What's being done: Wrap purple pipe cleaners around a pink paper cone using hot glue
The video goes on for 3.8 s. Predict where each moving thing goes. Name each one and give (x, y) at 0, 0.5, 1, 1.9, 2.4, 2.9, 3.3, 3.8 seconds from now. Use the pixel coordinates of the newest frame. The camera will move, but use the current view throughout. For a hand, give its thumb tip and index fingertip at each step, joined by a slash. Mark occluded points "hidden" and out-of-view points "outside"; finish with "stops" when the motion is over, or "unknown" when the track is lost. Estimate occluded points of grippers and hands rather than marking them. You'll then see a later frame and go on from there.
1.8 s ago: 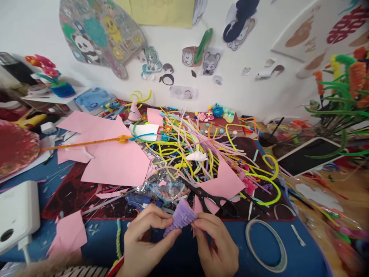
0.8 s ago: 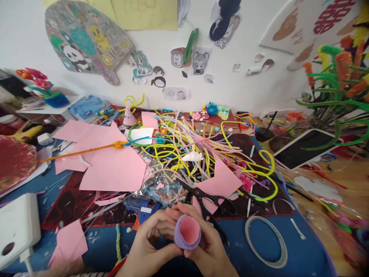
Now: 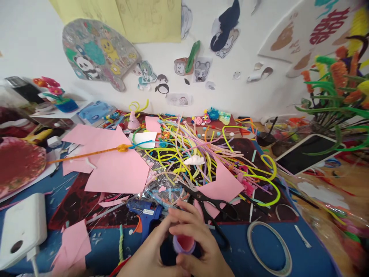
pink paper cone wrapped in purple pipe cleaner: (184, 242) (172, 240) (161, 250) (174, 228) (184, 238) (182, 230) (190, 246) (192, 263)
black scissors: (199, 196) (199, 196) (199, 196) (217, 198) (212, 201) stops
right hand: (179, 270)/(170, 232) outside/(167, 259) (220, 228)/(217, 210) (234, 228)/(236, 213) (192, 249)/(189, 248) (216, 249)/(215, 258) (215, 252)/(209, 244) (207, 254)/(200, 261)

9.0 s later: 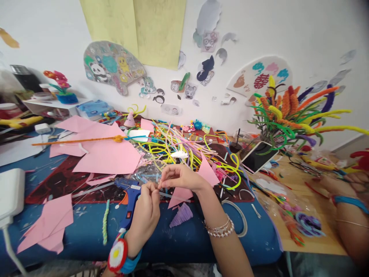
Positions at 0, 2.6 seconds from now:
right hand: (161, 187)/(163, 182) (177, 83)/(179, 83)

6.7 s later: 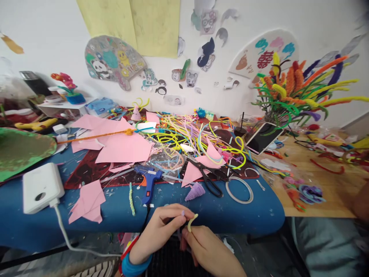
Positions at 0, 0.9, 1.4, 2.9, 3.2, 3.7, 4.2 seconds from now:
light purple pipe cleaner: (183, 215) (193, 215) (204, 224) (192, 235) (195, 242) (181, 248) (199, 242)
pale yellow pipe cleaner: (191, 222) (194, 214) (202, 193) (208, 214) (204, 215) (206, 219) (210, 217)
left hand: (187, 215)/(195, 220) (199, 201)/(201, 201) (196, 180)/(193, 183) (208, 217)/(203, 212) (208, 221)/(202, 223) (206, 223)/(205, 222) (209, 226)/(211, 230)
right hand: (181, 225)/(184, 252) (188, 217)/(185, 236) (203, 197)/(197, 202) (211, 217)/(198, 209) (208, 218)/(196, 211) (207, 219)/(199, 220) (210, 219)/(204, 218)

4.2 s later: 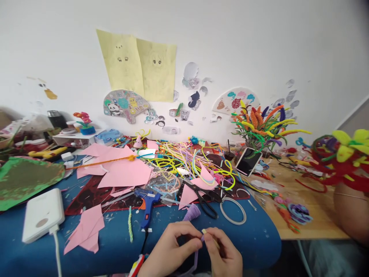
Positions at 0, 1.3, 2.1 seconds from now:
light purple pipe cleaner: (195, 258) (197, 264) outside
pale yellow pipe cleaner: (204, 232) (196, 249) hidden
left hand: (203, 239)/(205, 245) (201, 251)/(199, 251) (192, 270)/(188, 269)
right hand: (204, 233)/(200, 236) (197, 245)/(195, 258) (194, 267)/(187, 271)

